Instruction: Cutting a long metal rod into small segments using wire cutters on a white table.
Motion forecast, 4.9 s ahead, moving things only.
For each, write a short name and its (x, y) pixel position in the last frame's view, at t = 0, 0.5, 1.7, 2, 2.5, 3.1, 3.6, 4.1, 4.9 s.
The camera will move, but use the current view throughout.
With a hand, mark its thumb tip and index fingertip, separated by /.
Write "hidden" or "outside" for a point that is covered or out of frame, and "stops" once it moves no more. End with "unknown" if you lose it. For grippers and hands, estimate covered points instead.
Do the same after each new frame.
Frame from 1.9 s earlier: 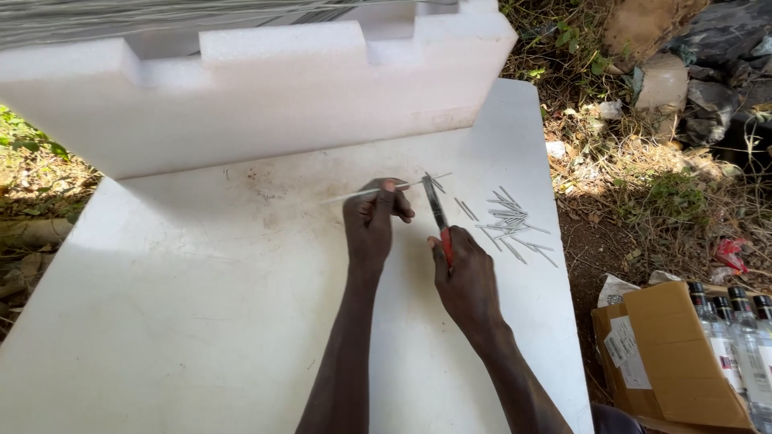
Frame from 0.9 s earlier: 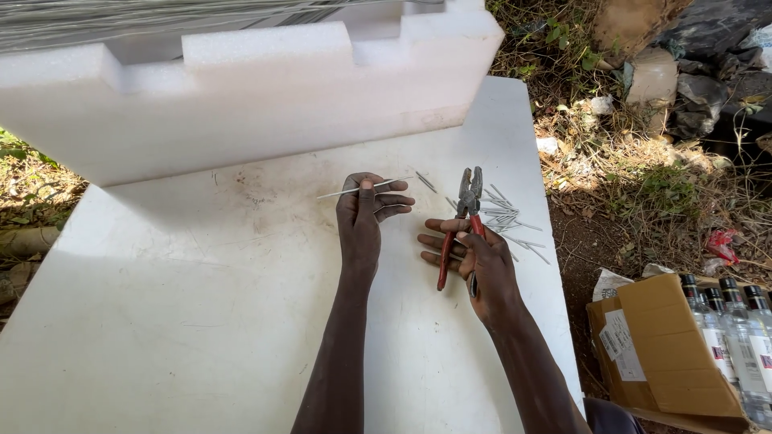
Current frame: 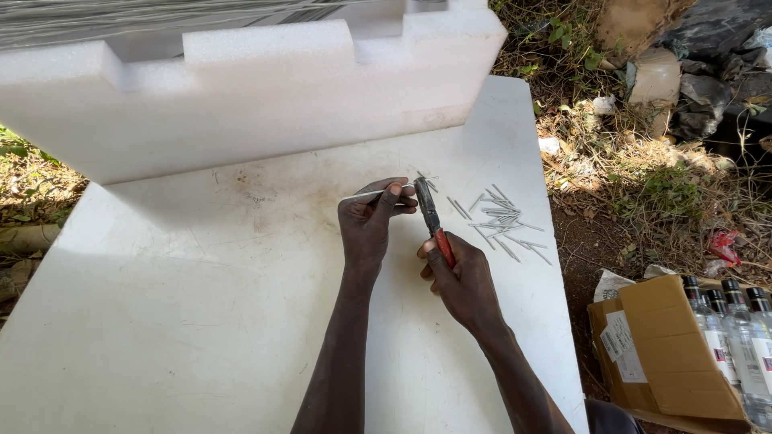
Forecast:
red-handled wire cutters: (435, 227) (435, 227) (428, 227) (435, 227) (429, 229) (435, 231) (480, 216) (438, 226) (448, 224)
thin metal rod: (386, 190) (387, 191) (378, 189) (389, 191) (377, 191) (381, 193) (381, 191) (383, 183) (401, 188)
left hand: (398, 184)/(406, 181) (400, 185)/(408, 181) (384, 181)/(403, 191) (395, 185)/(405, 195) (389, 180)/(394, 207) (390, 183)/(401, 204) (399, 187)/(402, 185) (382, 181)/(402, 172) (398, 186)/(402, 183)
right hand: (426, 244)/(420, 259) (426, 243)/(426, 266) (423, 234)/(421, 270) (427, 241)/(437, 264) (424, 244)/(432, 262) (427, 245)/(437, 263) (473, 220)/(452, 228) (432, 238)/(416, 252) (440, 240)/(441, 259)

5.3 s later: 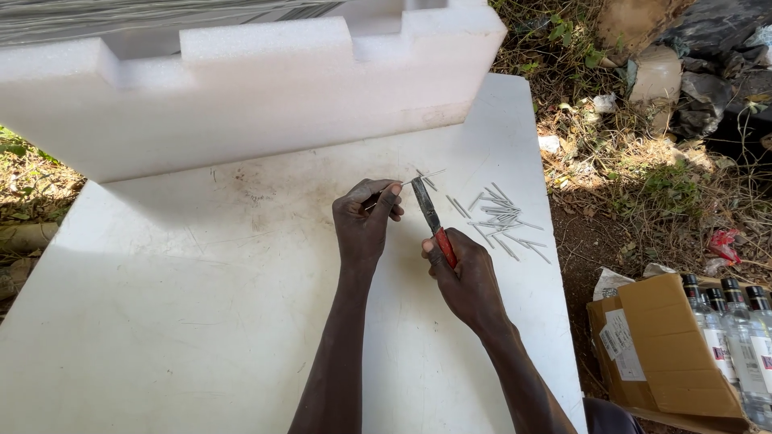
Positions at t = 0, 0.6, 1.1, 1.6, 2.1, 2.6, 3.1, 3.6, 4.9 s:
red-handled wire cutters: (435, 225) (436, 226) (432, 228) (425, 229) (433, 226) (434, 226) (422, 231) (466, 220) (432, 236)
thin metal rod: (393, 190) (398, 189) (397, 189) (391, 186) (395, 188) (394, 188) (377, 180) (393, 187) hidden
left hand: (398, 184)/(400, 183) (400, 185)/(403, 183) (391, 182)/(409, 201) (384, 182)/(399, 207) (394, 183)/(402, 209) (391, 182)/(404, 208) (370, 175)/(389, 197) (388, 185)/(402, 199) (400, 189)/(402, 193)
right hand: (425, 242)/(424, 259) (429, 240)/(431, 261) (426, 245)/(435, 268) (422, 235)/(421, 269) (426, 240)/(437, 259) (425, 239)/(437, 264) (425, 237)/(426, 270) (459, 224)/(439, 227) (433, 246)/(425, 253)

